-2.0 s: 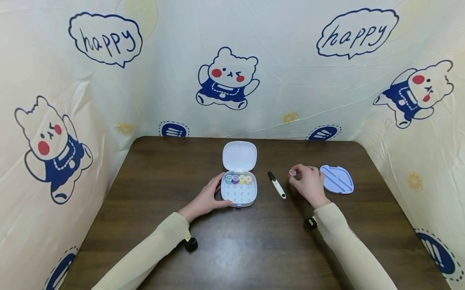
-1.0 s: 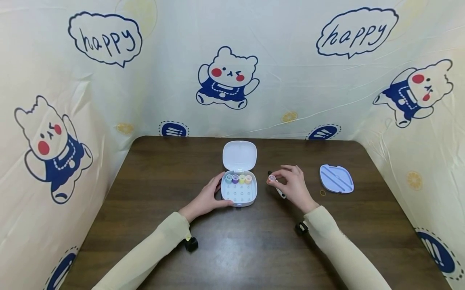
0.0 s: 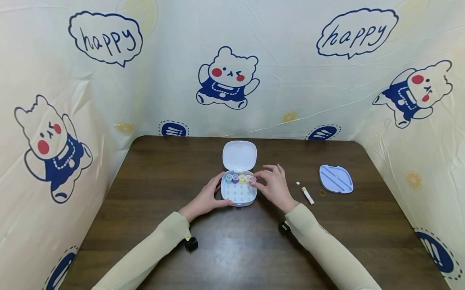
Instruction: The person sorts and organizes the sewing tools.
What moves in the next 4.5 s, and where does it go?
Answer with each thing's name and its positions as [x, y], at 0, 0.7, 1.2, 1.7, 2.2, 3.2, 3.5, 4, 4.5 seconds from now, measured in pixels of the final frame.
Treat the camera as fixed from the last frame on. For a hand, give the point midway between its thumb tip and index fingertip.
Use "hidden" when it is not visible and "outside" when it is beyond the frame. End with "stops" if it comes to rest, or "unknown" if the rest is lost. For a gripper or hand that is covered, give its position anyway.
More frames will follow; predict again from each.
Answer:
red thread spool: [253, 180] [241, 182] [234, 182] [231, 183] stops
right hand: [245, 182] [233, 183] [226, 183] [223, 184] [224, 184] [222, 185] [222, 184] [231, 180] [244, 181]

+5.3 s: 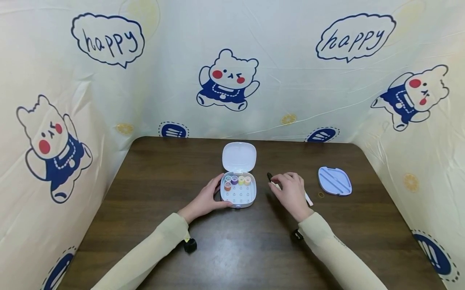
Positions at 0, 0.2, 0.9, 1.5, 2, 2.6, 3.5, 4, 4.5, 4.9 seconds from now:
lavender plastic insert tray: [335, 181] [335, 181] [335, 181] [335, 181] [335, 181] [334, 180] [334, 180] [334, 180] [332, 178] [326, 176]
right hand: [264, 182] [270, 183] [289, 181] [309, 179] [327, 178] [333, 182] [333, 184] [333, 185] [331, 183] [324, 182]

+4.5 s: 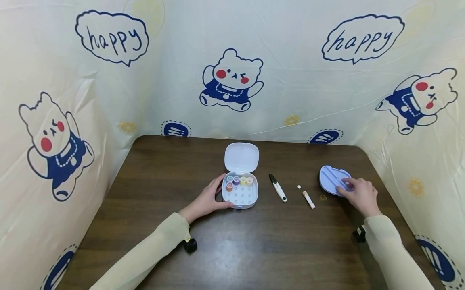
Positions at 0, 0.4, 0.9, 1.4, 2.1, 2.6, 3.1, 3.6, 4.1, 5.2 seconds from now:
lavender plastic insert tray: [336, 180] [329, 179] [322, 180] [312, 180] [302, 180] [290, 180] [279, 181] [266, 184] [255, 186] [241, 188]
right hand: [334, 185] [326, 184] [319, 184] [310, 185] [299, 185] [288, 185] [276, 186] [264, 188] [252, 190] [239, 191]

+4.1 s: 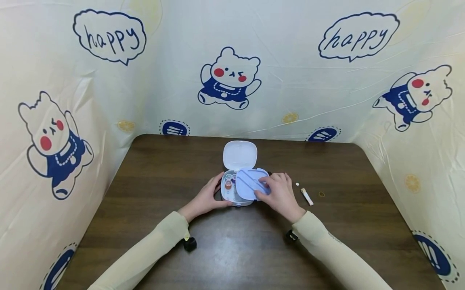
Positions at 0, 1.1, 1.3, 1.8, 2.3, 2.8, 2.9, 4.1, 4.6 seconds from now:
lavender plastic insert tray: [253, 184] [239, 185] stops
right hand: [251, 188] [238, 189] [237, 189] [236, 188] [236, 189] [236, 189] [236, 189] [243, 186] [259, 184]

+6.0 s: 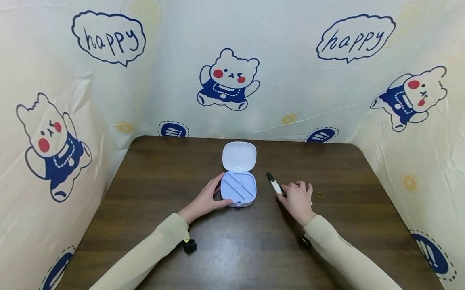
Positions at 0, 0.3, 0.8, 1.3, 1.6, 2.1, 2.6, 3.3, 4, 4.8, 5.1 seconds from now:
black and white thread snips: [276, 186] [275, 185] [274, 183] [271, 181] [266, 183] [254, 183] [244, 184] [240, 184] stops
right hand: [273, 192] [274, 195] [273, 189] [271, 190] [266, 190] [254, 191] [245, 192] [240, 192] stops

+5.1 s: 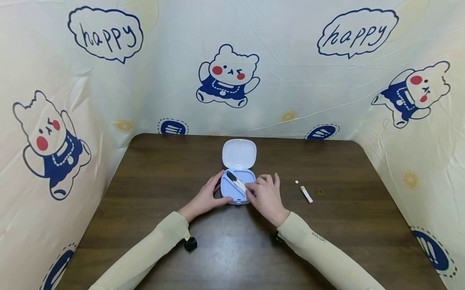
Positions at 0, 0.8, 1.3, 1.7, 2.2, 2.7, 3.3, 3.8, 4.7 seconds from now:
right hand: [239, 189] [254, 187] [271, 185] [284, 180] [292, 180] [292, 182] [292, 181] [292, 181] [289, 177]

